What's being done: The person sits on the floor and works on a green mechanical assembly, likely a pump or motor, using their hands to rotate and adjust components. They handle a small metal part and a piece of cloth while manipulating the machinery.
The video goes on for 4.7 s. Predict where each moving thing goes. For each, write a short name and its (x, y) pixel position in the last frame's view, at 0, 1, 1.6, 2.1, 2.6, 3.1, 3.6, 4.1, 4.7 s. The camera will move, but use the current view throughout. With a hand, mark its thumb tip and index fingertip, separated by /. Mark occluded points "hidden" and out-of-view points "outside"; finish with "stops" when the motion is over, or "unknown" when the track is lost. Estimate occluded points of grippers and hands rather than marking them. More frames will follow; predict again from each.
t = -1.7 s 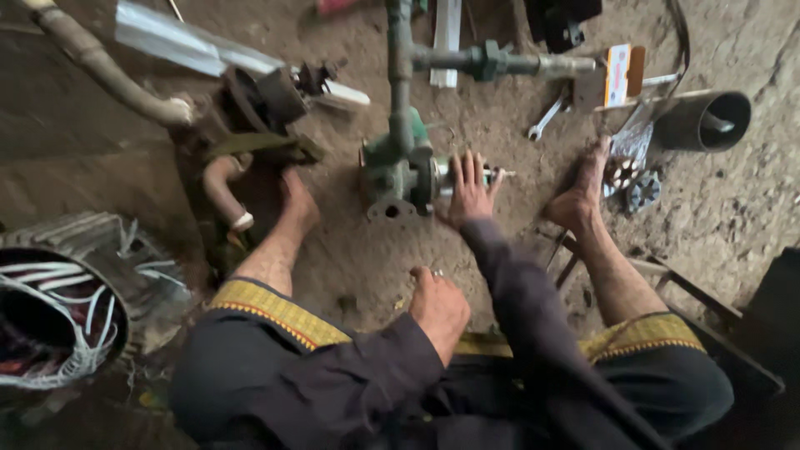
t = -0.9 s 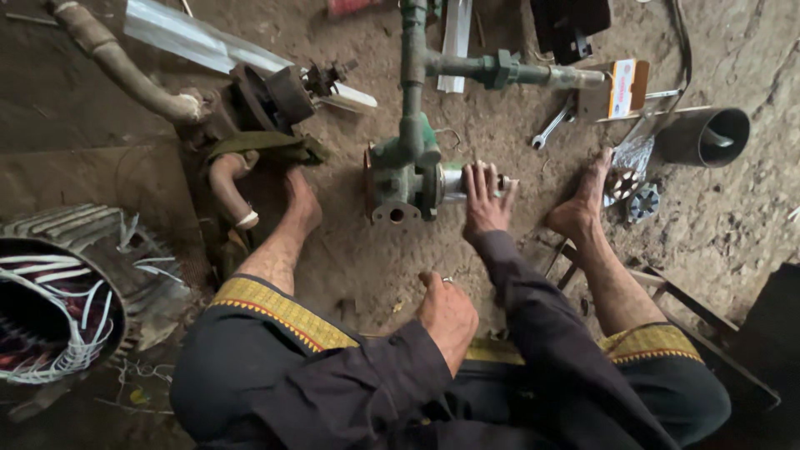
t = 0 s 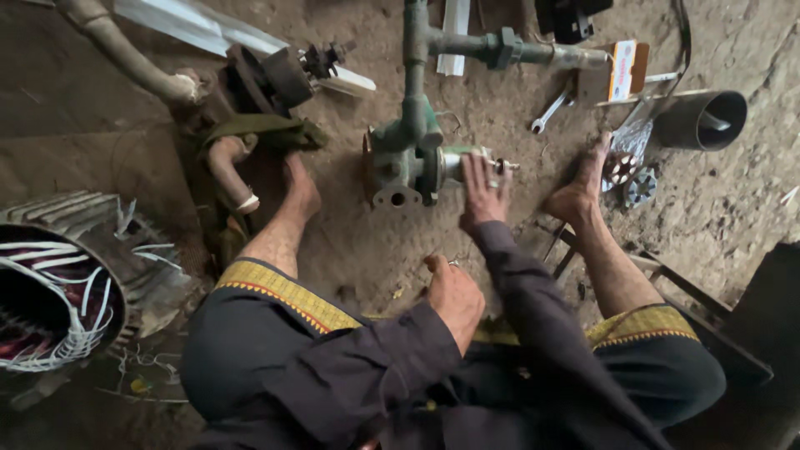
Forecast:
right hand: (461, 195)/(460, 152) (463, 207)/(463, 155) (461, 209)/(458, 163) (463, 196)/(465, 152) (469, 199)/(464, 155) (468, 195)/(459, 152) (471, 210)/(472, 159) (451, 200)/(451, 152) (498, 181)/(508, 140)

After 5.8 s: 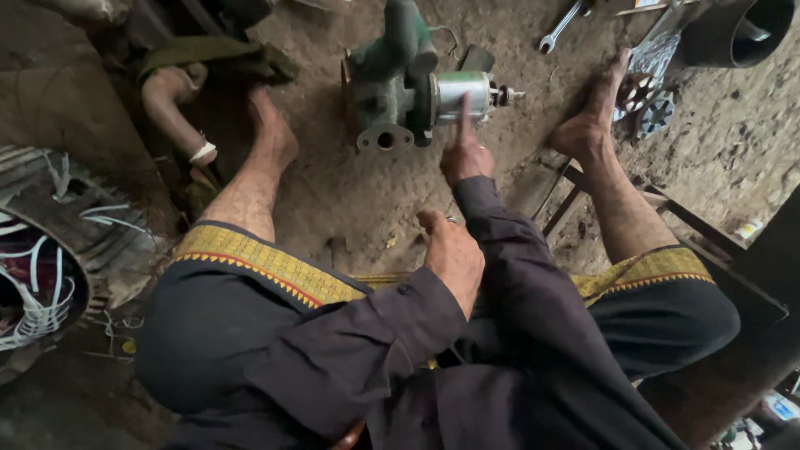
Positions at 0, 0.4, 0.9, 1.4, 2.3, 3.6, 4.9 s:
silver and green cylindrical rotor with shaft: (461, 98) (462, 104) (467, 77) (466, 82) (458, 84) (464, 89) (461, 102)
right hand: (448, 153)/(453, 110) (472, 146)/(499, 85) (477, 116)/(484, 53) (477, 111)/(475, 58) (473, 121)/(471, 57) (475, 120)/(484, 55) (478, 65)/(485, 64)

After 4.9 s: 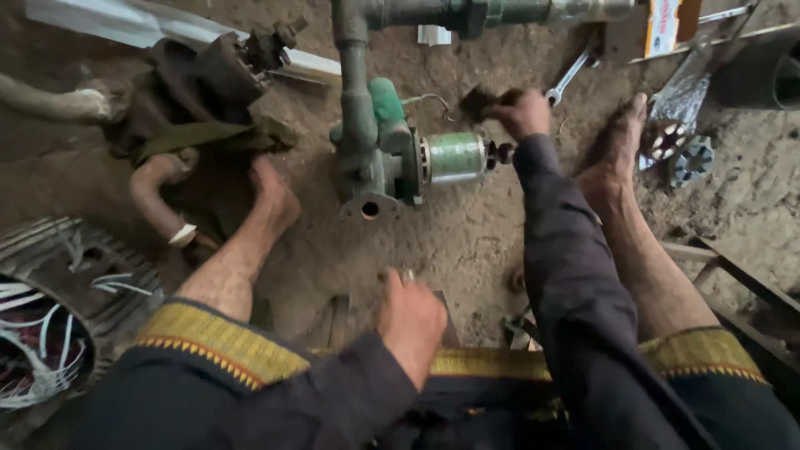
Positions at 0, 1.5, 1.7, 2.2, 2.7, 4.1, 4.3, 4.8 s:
small grey-green piece of sandpaper: (479, 103) (460, 280) (464, 287) (477, 291) (496, 157) (473, 226) (466, 290) (446, 299)
left hand: (427, 320)/(420, 314) (436, 273)/(435, 234) (441, 275)/(441, 234) (452, 283)/(449, 238) (417, 300)/(416, 295) (435, 297)/(426, 251) (448, 300)/(433, 294) (422, 309)/(424, 307)
right hand: (488, 113)/(495, 110) (493, 291)/(472, 255) (499, 295)/(476, 259) (509, 299)/(489, 256) (495, 162)/(496, 147) (495, 238)/(485, 220) (478, 270)/(467, 248) (473, 170)/(469, 115)

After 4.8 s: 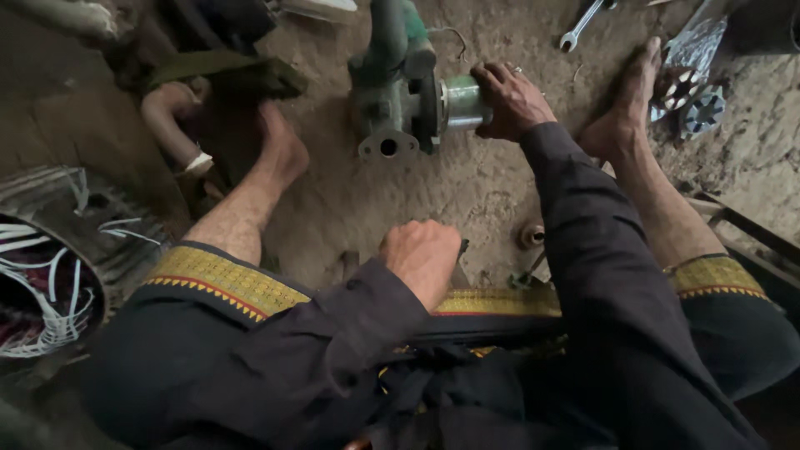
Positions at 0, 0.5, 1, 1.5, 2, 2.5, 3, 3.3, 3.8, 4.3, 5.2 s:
silver and green cylindrical rotor with shaft: (468, 101) (467, 121) (467, 121) (466, 110) (469, 104) (471, 102) (465, 106) (464, 104) (475, 104) (470, 114) (473, 120)
left hand: (437, 261)/(439, 258) (443, 251)/(443, 250) (437, 255)/(437, 261) (445, 259)/(445, 263) (444, 267)/(445, 267) (446, 265)/(446, 267) (442, 272)/(442, 271) (442, 264)/(443, 265) (444, 249)/(446, 249) (447, 259)/(444, 262) (446, 277)/(445, 279)
right hand: (479, 130)/(476, 70) (471, 281)/(442, 236) (635, 73)/(600, 65) (650, 48)/(593, 44) (450, 156)/(482, 102) (454, 175)/(454, 117) (453, 172)/(493, 117) (447, 173)/(476, 118) (464, 169)/(467, 111) (449, 181)/(456, 122) (440, 176)/(456, 120)

